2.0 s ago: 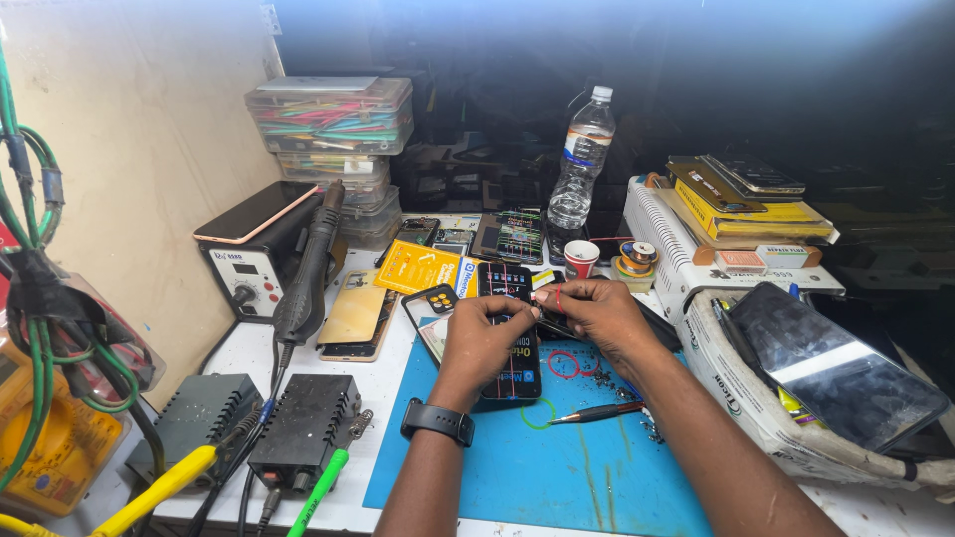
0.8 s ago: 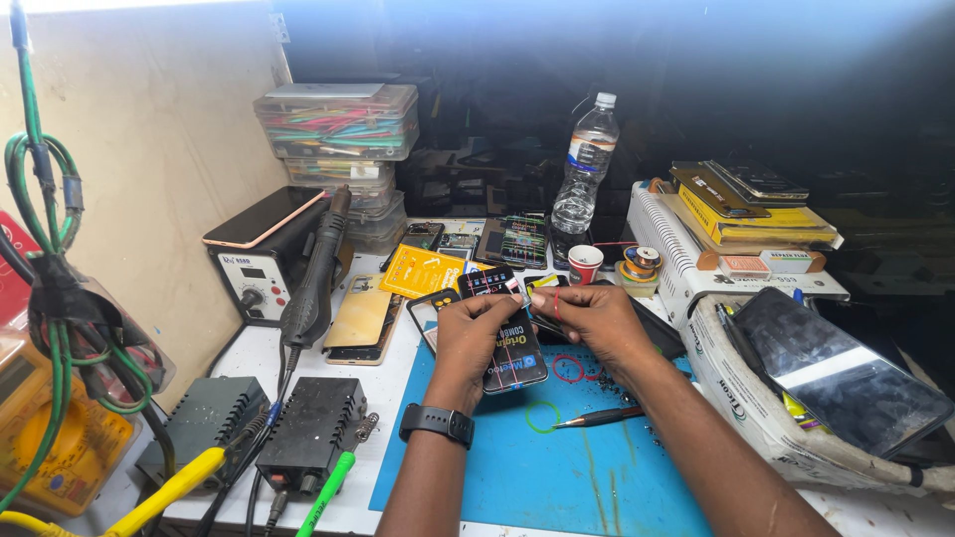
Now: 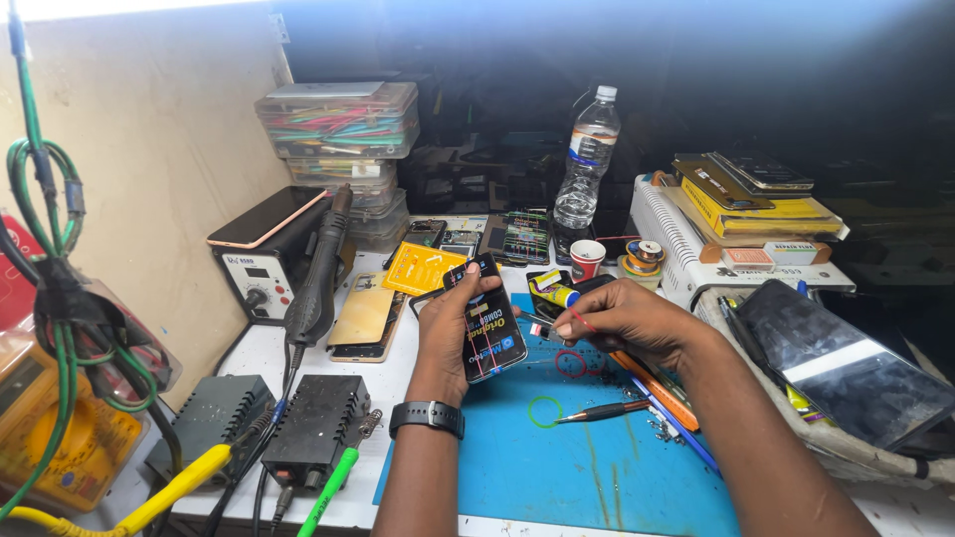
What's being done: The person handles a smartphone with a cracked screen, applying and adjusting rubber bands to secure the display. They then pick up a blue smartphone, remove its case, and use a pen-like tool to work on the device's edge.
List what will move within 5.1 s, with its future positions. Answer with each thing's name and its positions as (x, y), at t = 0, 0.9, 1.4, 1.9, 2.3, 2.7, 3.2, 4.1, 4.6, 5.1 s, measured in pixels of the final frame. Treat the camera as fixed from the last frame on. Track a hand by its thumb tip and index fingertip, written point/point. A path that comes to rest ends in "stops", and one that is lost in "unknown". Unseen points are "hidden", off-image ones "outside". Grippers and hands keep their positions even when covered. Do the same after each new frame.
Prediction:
black smartphone with printed screen film: (485, 318) (504, 330) (489, 322) (487, 320) (488, 318) (517, 318) (554, 319) (490, 311) (453, 310) (465, 276)
red rubber band: (582, 324) (569, 355) (564, 332) (551, 332) (541, 338) (603, 280) (572, 298) (496, 314) (460, 314) (473, 260)
left hand: (476, 265)/(499, 283) (513, 281)/(528, 303) (488, 271)/(510, 289) (480, 268)/(500, 286) (491, 278)/(499, 277) (539, 304)/(469, 240) (580, 344)/(574, 263) (484, 281)/(467, 261) (413, 276)/(448, 268) (475, 264)/(458, 231)
right hand: (566, 328)/(558, 329) (561, 367)/(554, 364) (545, 340)/(540, 338) (537, 337)/(537, 338) (527, 337)/(529, 341) (580, 280)/(572, 255) (572, 311)/(565, 276) (522, 303)/(512, 307) (500, 350)/(492, 308) (519, 339)/(515, 323)

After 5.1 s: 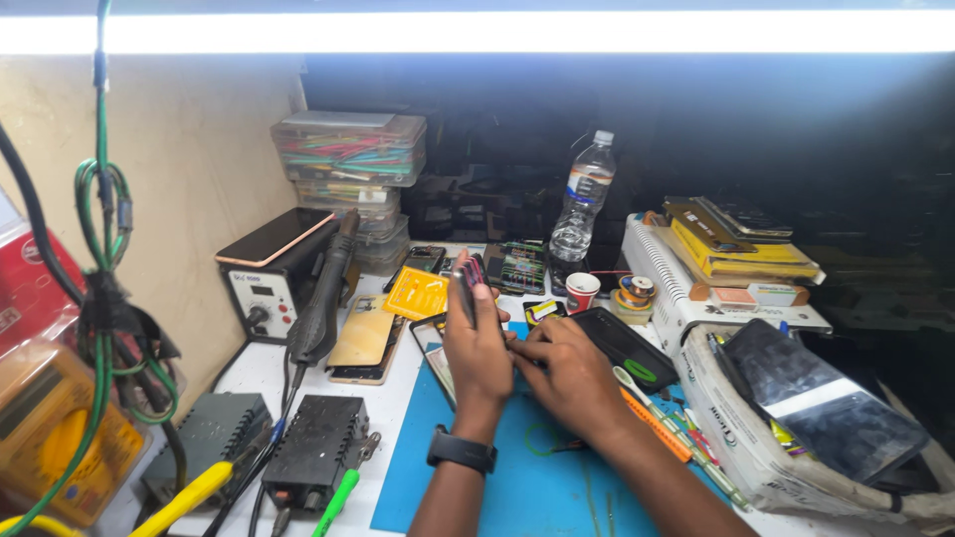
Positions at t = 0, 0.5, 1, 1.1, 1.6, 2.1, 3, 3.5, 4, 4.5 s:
black smartphone with printed screen film: (472, 298) (466, 274) (445, 280) (447, 282) (529, 339) (555, 372) (565, 386) (510, 352) (509, 348) (492, 349)
red rubber band: (479, 283) (503, 307) (516, 311) (512, 308) (533, 339) (563, 354) (578, 372) (525, 368) (517, 357) (496, 349)
left hand: (483, 287)/(467, 256) (408, 232)/(474, 219) (368, 276)/(388, 221) (363, 275)/(411, 220) (562, 326)/(562, 307) (577, 384)/(579, 343) (569, 337)/(592, 345) (455, 302)/(529, 308) (458, 302)/(526, 312) (435, 320)/(491, 306)
right hand: (520, 361)/(517, 346) (636, 362)/(588, 353) (861, 438)/(711, 383) (844, 433)/(688, 389) (684, 302)/(575, 360) (603, 317)/(580, 359) (623, 304)/(605, 273) (650, 430)/(605, 377) (612, 354)/(587, 334) (553, 386)/(547, 355)

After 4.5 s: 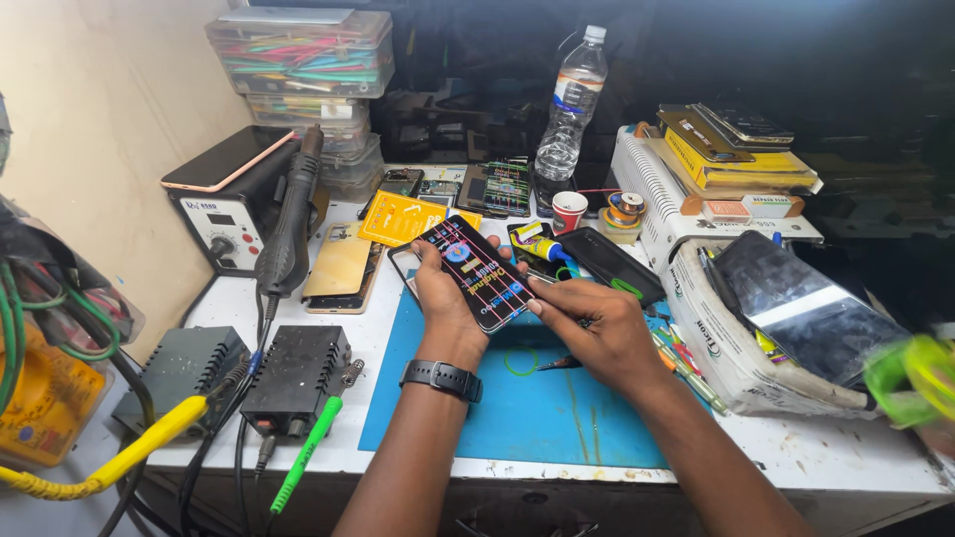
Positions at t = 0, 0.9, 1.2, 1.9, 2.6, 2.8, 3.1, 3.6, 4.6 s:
black smartphone with printed screen film: (475, 273) (467, 271) (475, 273) (530, 289) (533, 292) (534, 293) (531, 275) (551, 278) (579, 314)
red rubber band: (479, 274) (472, 271) (479, 273) (540, 289) (542, 292) (543, 293) (540, 275) hidden hidden
yellow-green rubber band: hidden hidden (595, 304) (597, 252) (632, 250) (588, 253) (620, 239) (564, 252) (581, 259)
left hand: (413, 245)/(473, 230) (386, 229)/(456, 227) (402, 221)/(479, 223) (491, 214)/(567, 237) (508, 215)/(566, 245) (506, 217)/(570, 240) (505, 216)/(574, 213) (589, 274)/(586, 253) (608, 313)/(612, 266)
right hand: (539, 308)/(533, 277) (619, 284)/(614, 272) (599, 295)/(605, 289) (604, 250)/(601, 268) (637, 235)/(650, 236) (615, 251)/(608, 263) (687, 232)/(658, 235) (670, 217)/(600, 267) (686, 241)/(627, 255)

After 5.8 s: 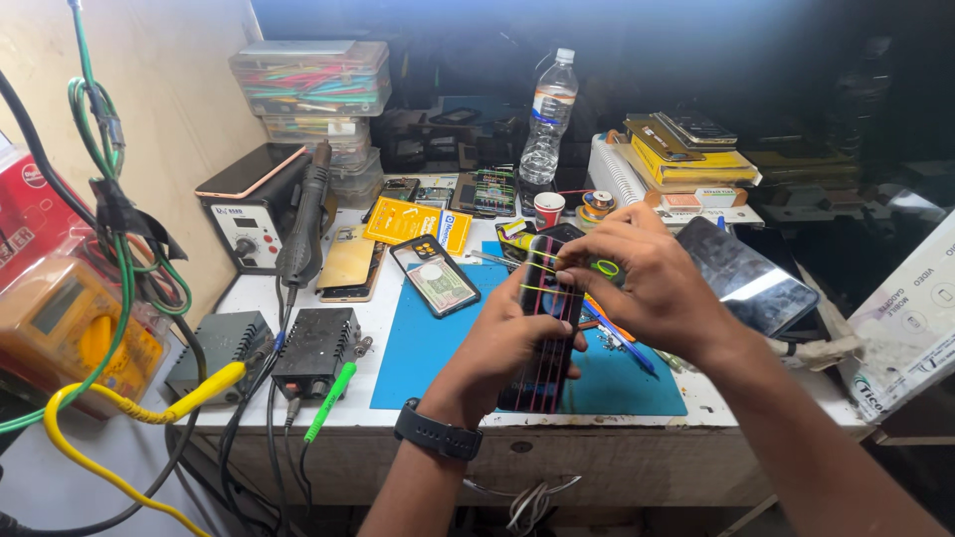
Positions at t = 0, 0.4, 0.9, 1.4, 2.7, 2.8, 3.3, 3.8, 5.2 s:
black smartphone with printed screen film: (543, 324) (530, 322) (497, 277) (537, 257) (496, 265) (496, 266) (520, 283) (498, 311) (537, 308)
yellow-green rubber band: (540, 273) (533, 272) (465, 246) (523, 286) (503, 311) (504, 308) (531, 323) (504, 366) (546, 364)
yellow-green rubber band: hidden hidden hidden hidden (548, 252) (552, 253) (563, 254) (648, 220) (572, 234)
left hand: (570, 323)/(573, 269) (548, 309)/(557, 276) (433, 252)/(495, 234) (461, 205)/(572, 231) (467, 221)/(538, 240) (469, 217)/(536, 240) (513, 235)/(563, 256) (480, 278)/(542, 278) (540, 303)/(554, 233)
right hand: (567, 282)/(563, 261) (565, 250)/(560, 242) (554, 275)/(532, 287) (550, 180)/(544, 191) (566, 248)/(568, 253) (567, 249)/(563, 259) (582, 259)/(569, 267) (720, 207)/(732, 144) (729, 179)/(674, 228)

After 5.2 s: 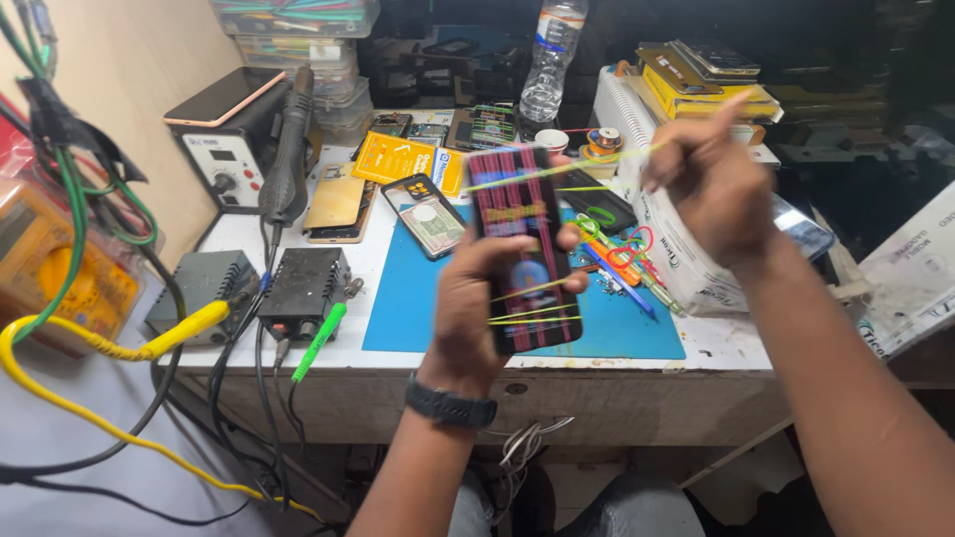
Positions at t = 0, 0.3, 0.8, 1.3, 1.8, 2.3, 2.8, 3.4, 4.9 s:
black smartphone with printed screen film: (524, 249) (527, 260) (541, 222) (522, 270) (542, 285) (562, 282) (528, 287) (516, 289) (513, 269)
yellow-green rubber band: (533, 309) (549, 328) (527, 330) (512, 332) (554, 350) (537, 348) (523, 347) (519, 342) (516, 216)
yellow-green rubber band: (564, 170) (576, 178) (562, 196) (531, 201) (550, 212) (585, 245) (531, 218) (506, 213) (507, 326)
left hand: (527, 243)/(545, 167) (529, 257)/(525, 145) (529, 257)/(506, 164) (545, 276)/(551, 208) (553, 290)/(570, 211) (544, 314)/(534, 228) (543, 289)/(555, 227) (457, 228)/(536, 220) (511, 234)/(553, 258)
right hand: (739, 109)/(674, 167) (835, 128)/(690, 130) (669, 125)/(588, 193) (578, 190)/(548, 207) (761, 170)/(671, 179) (680, 125)/(603, 224) (561, 227)/(550, 203) (576, 199)/(572, 187) (555, 194)/(554, 201)

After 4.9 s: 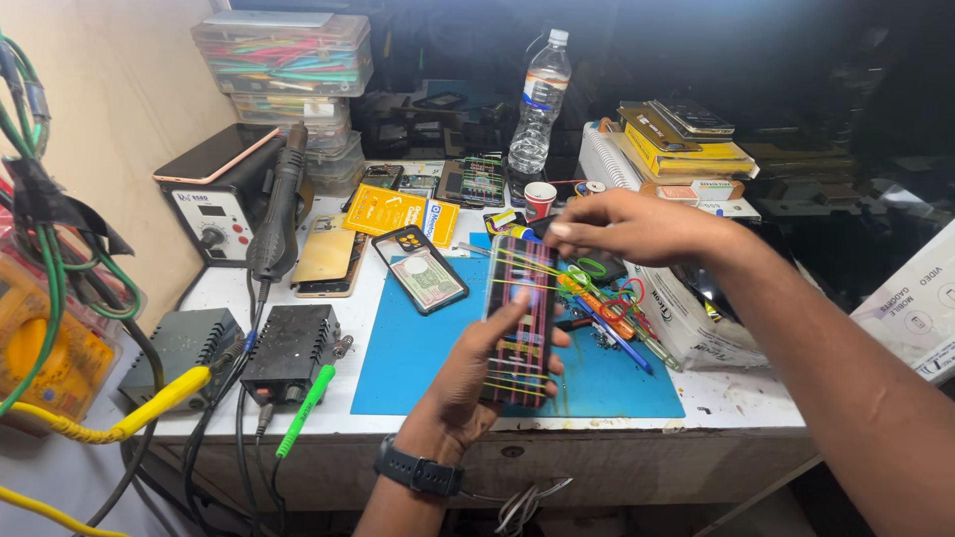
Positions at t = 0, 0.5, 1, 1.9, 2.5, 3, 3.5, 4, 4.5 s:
black smartphone with printed screen film: (519, 321) (495, 314) (545, 310) (521, 303) (577, 284) (536, 291) (573, 285) (517, 296) (553, 300)
yellow-green rubber band: (524, 270) (485, 265) (538, 261) (522, 249) (590, 250) (527, 232) (588, 254) (506, 239) (569, 265)
yellow-green rubber band: (515, 382) (507, 363) (560, 368) (524, 379) (539, 380) (555, 382) (547, 380) (540, 378) hidden
red rubber band: hidden hidden (587, 294) (599, 285) (561, 341) (562, 307) (566, 312) (548, 293) (543, 306)
left hand: (520, 289)/(560, 311) (496, 283)/(532, 292) (560, 289)/(587, 299) (545, 340)/(548, 303) (588, 342)/(592, 310) (558, 358)/(592, 283) (553, 340)/(542, 267) (538, 353)/(563, 273) (541, 364)/(524, 286)
right hand: (561, 246)/(559, 252) (616, 312)/(617, 301) (594, 288)/(588, 293) (714, 207)/(656, 230) (690, 407)/(576, 361) (868, 207)/(725, 266) (645, 340)/(585, 307) (739, 189)/(648, 251) (567, 360)/(557, 322)

